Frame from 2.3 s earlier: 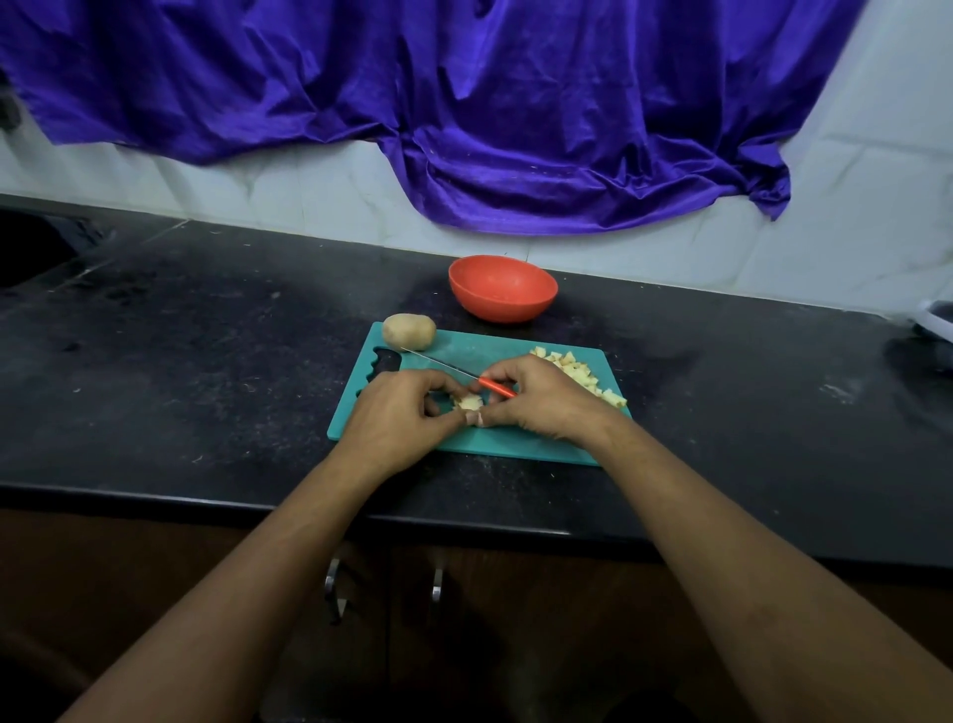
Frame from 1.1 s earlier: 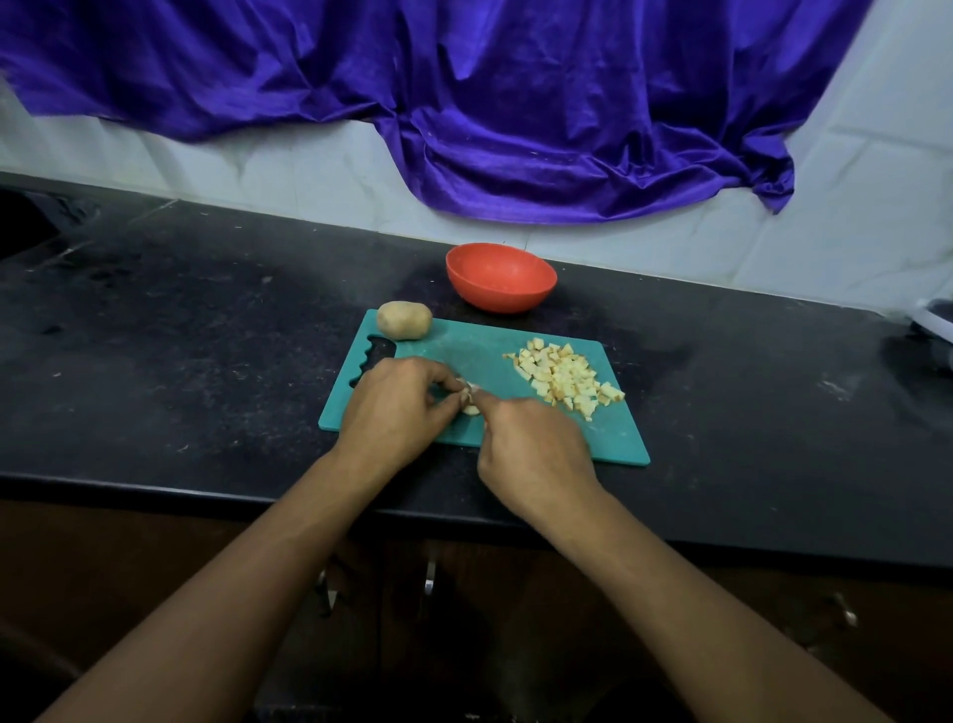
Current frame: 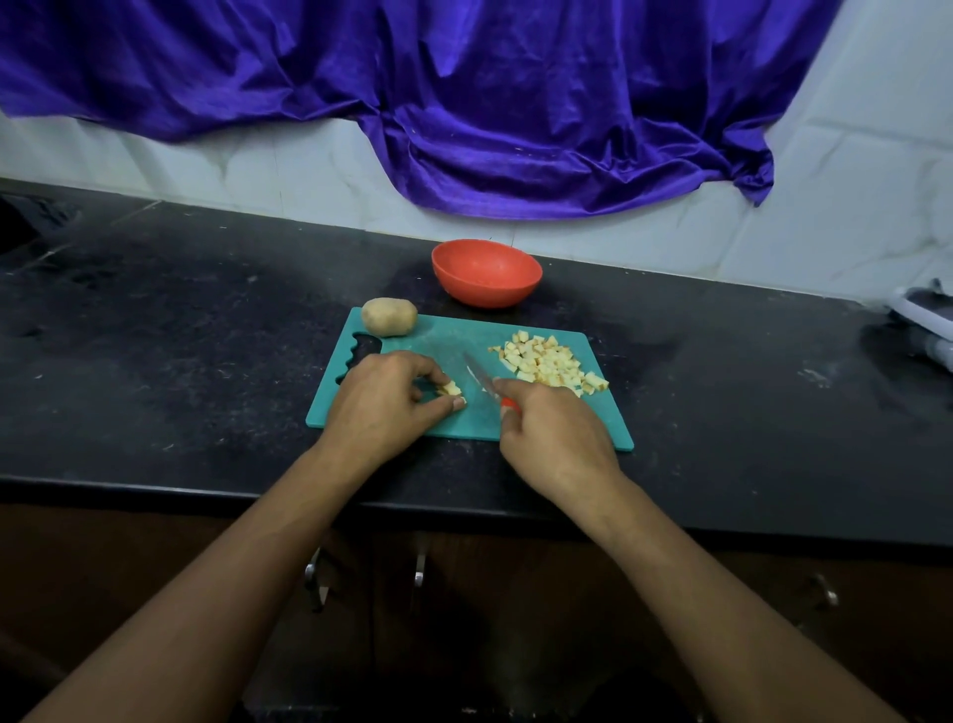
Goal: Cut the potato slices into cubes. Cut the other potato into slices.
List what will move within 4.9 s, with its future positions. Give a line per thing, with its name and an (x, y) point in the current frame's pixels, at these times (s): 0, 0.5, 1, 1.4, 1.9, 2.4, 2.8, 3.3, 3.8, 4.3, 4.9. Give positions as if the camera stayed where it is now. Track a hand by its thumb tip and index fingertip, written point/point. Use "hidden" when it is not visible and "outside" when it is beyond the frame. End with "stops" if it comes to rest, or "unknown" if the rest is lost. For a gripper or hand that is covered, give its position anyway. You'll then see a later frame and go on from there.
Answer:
red-handled knife: (497, 395) (467, 397) (463, 399) (465, 402) (466, 406) (494, 382) (460, 418) (515, 371) (484, 401) (506, 367) (512, 367)
left hand: (462, 395)/(448, 377) (458, 397)/(449, 379) (454, 399)/(448, 380) (444, 398)/(442, 379) (450, 398)/(442, 380) (443, 389)/(445, 384) (407, 370)/(416, 356) (409, 370)/(419, 363) (411, 370)/(421, 364) (418, 369)/(422, 365) (400, 335)/(400, 300)
right hand: (503, 398)/(491, 364) (469, 395)/(457, 362) (465, 400)/(454, 362) (459, 415)/(452, 362) (481, 439)/(468, 383) (505, 394)/(492, 356) (474, 427)/(451, 391) (540, 376)/(515, 348) (507, 410)/(480, 380) (522, 376)/(507, 346) (523, 374)/(515, 348)

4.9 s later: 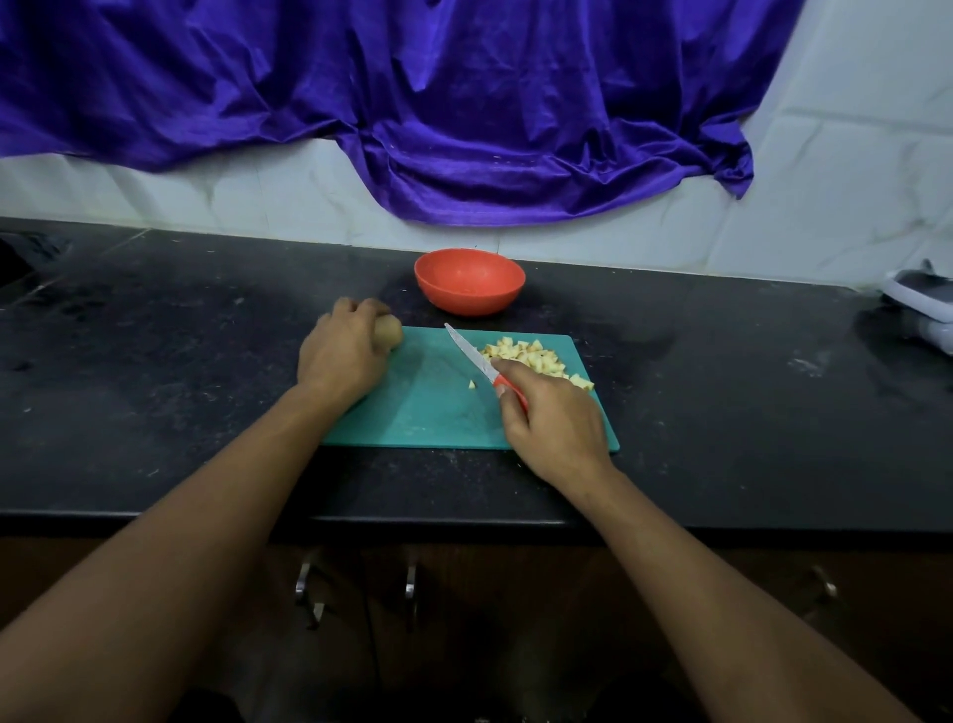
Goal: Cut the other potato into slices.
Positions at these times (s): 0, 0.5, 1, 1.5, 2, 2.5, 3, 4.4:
red-handled knife: (493, 374) (488, 372) (485, 373) (466, 367) (449, 377) (451, 377) (450, 376) (430, 385)
unpeeled potato: (381, 332) (420, 375) stops
left hand: (383, 349)/(382, 313) (432, 398)/(418, 355) (429, 399)/(416, 360) (432, 390)/(409, 362) (432, 392)/(413, 360) (427, 391)/(412, 362) (427, 391)/(412, 356) (420, 389)/(407, 354)
right hand: (504, 381)/(496, 356) (502, 384)/(494, 355) (499, 387)/(493, 372) (476, 378)/(457, 347) (461, 389)/(470, 399) (456, 382)/(475, 411) (456, 387)/(477, 417) (442, 408)/(444, 405)

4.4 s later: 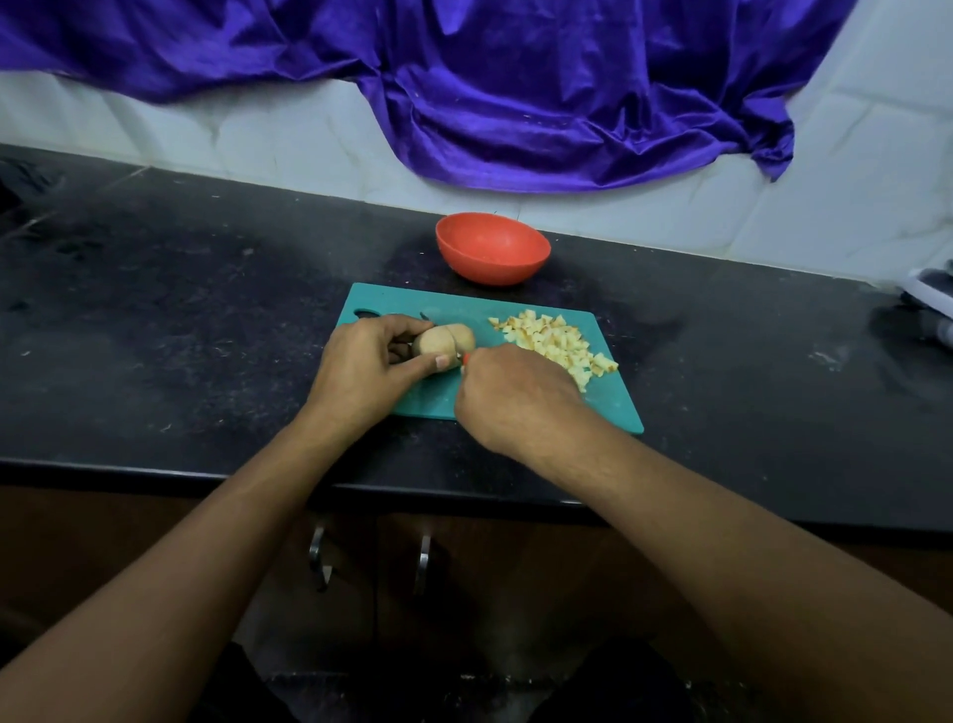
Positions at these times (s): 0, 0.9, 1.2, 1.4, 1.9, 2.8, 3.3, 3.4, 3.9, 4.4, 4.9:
red-handled knife: (459, 356) (466, 384) (489, 397) (499, 372) (516, 328) (516, 329) (520, 326) (518, 327) (517, 328) (511, 337) (504, 325)
unpeeled potato: (445, 344) (449, 351) (473, 349) (484, 341) (484, 341) (484, 341) (473, 358) (461, 361) (448, 354) (455, 358) (456, 357)
potato half: hidden hidden (433, 341) (431, 335) (428, 322) (431, 312) stops
left hand: (446, 359)/(434, 322) (449, 360)/(434, 324) (446, 351)/(429, 322) (441, 343)/(426, 316) (440, 331)/(428, 302) (474, 311)/(479, 279) (481, 339)/(450, 373) (467, 328)/(434, 372) (443, 320)/(435, 333) (462, 356)/(452, 332) (467, 361)/(452, 331)
right hand: (471, 381)/(471, 377) (473, 406)/(479, 409) (494, 407)/(508, 437) (501, 376)/(513, 419) (516, 343)/(523, 380) (518, 343)/(523, 380) (522, 341)/(529, 382) (520, 344)/(528, 385) (519, 343)/(526, 383) (514, 349)/(518, 380) (509, 334)/(510, 363)

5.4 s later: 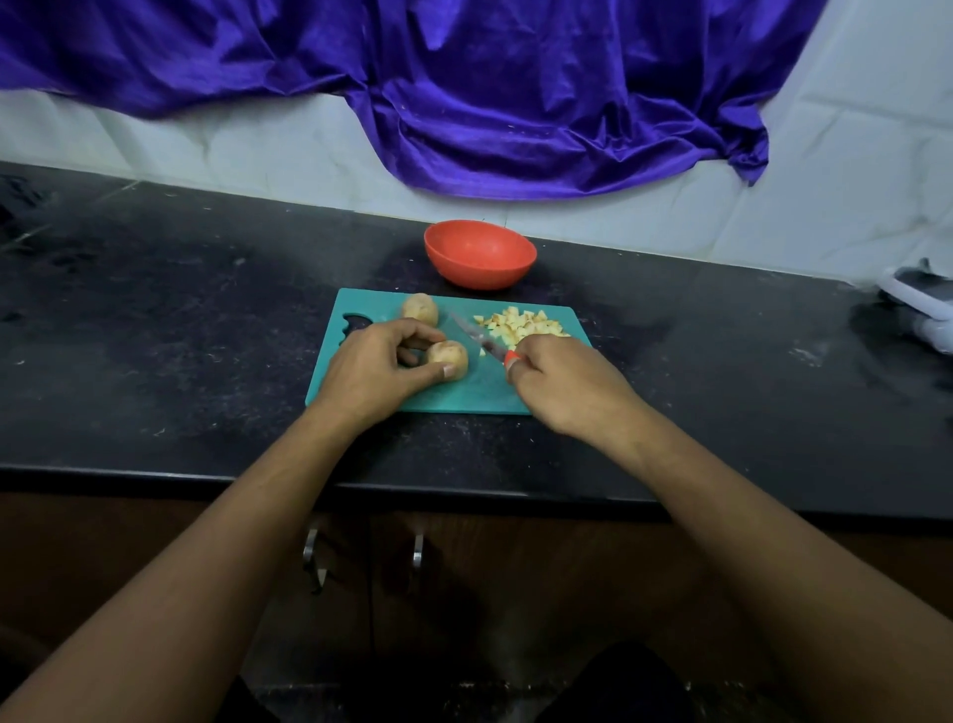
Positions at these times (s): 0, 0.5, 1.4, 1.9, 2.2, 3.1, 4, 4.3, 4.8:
red-handled knife: (500, 353) (498, 339) (494, 359) (502, 355) (496, 352) (486, 348) (474, 374) (474, 382) (479, 387)
right hand: (512, 355)/(523, 379) (505, 349)/(493, 370) (500, 360)/(490, 361) (507, 353)/(501, 365) (513, 352)/(502, 365) (492, 347)/(510, 361) (474, 396)/(480, 394) (478, 407)/(490, 392) (482, 412)/(491, 403)

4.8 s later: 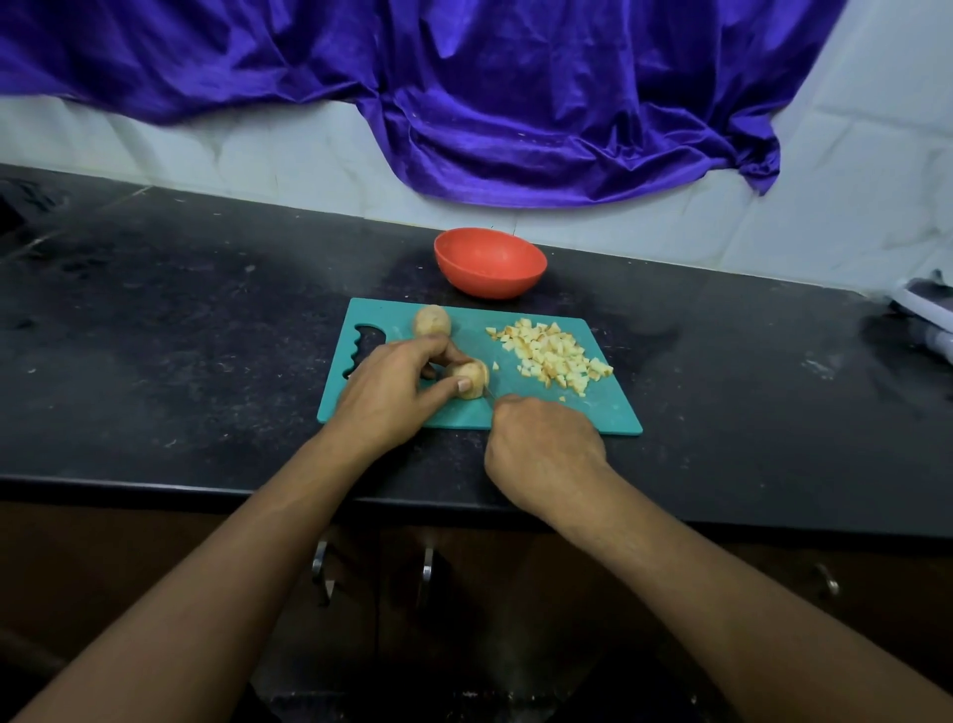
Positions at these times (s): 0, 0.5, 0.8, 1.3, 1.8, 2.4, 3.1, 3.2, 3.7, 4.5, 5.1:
red-handled knife: (491, 400) (495, 396) (512, 401) (501, 360) (495, 360) (498, 362) (502, 364) (496, 362) (499, 377) (502, 398) (484, 368)
right hand: (494, 425)/(503, 415) (501, 421)/(508, 414) (515, 405)/(522, 436) (507, 369)/(519, 389) (500, 378)/(511, 391) (477, 402)/(484, 398) (504, 370)/(515, 398) (497, 374)/(513, 395) (471, 378)/(478, 382) (505, 399)/(513, 430) (490, 395)/(498, 397)

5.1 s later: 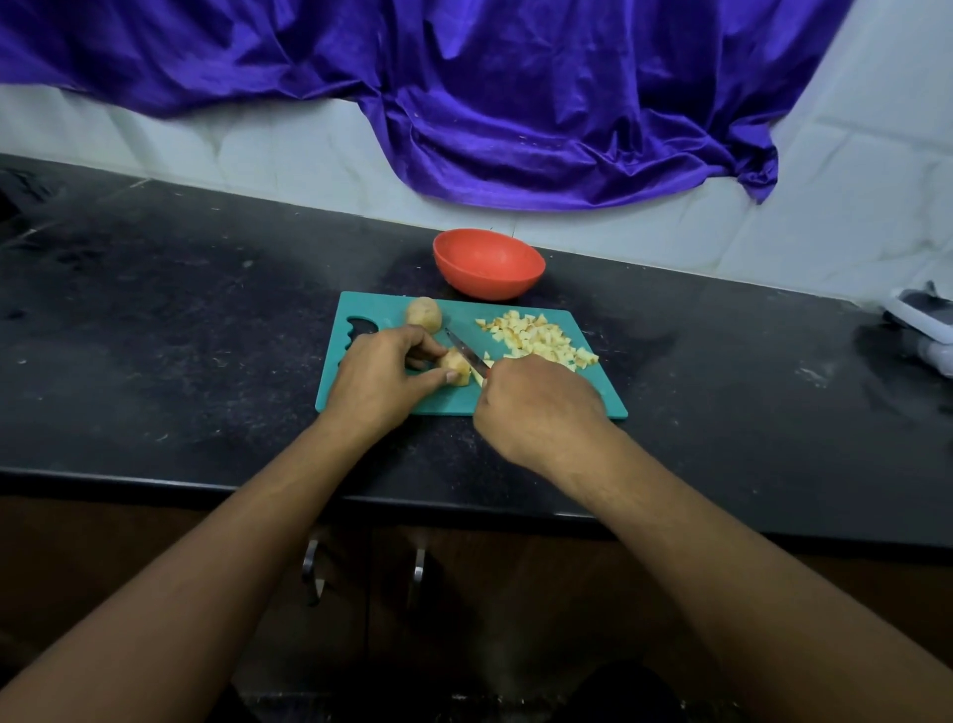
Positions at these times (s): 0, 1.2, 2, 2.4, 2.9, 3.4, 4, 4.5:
red-handled knife: (481, 368) (490, 369) (487, 393) (486, 404) (488, 368) (474, 371) (484, 363) (497, 372)
right hand: (486, 395)/(494, 398) (494, 378)/(505, 405) (474, 399)/(478, 392) (488, 422)/(499, 425) (491, 378)/(504, 404) (475, 388)/(489, 394) (486, 374)/(499, 388) (497, 379)/(512, 409)

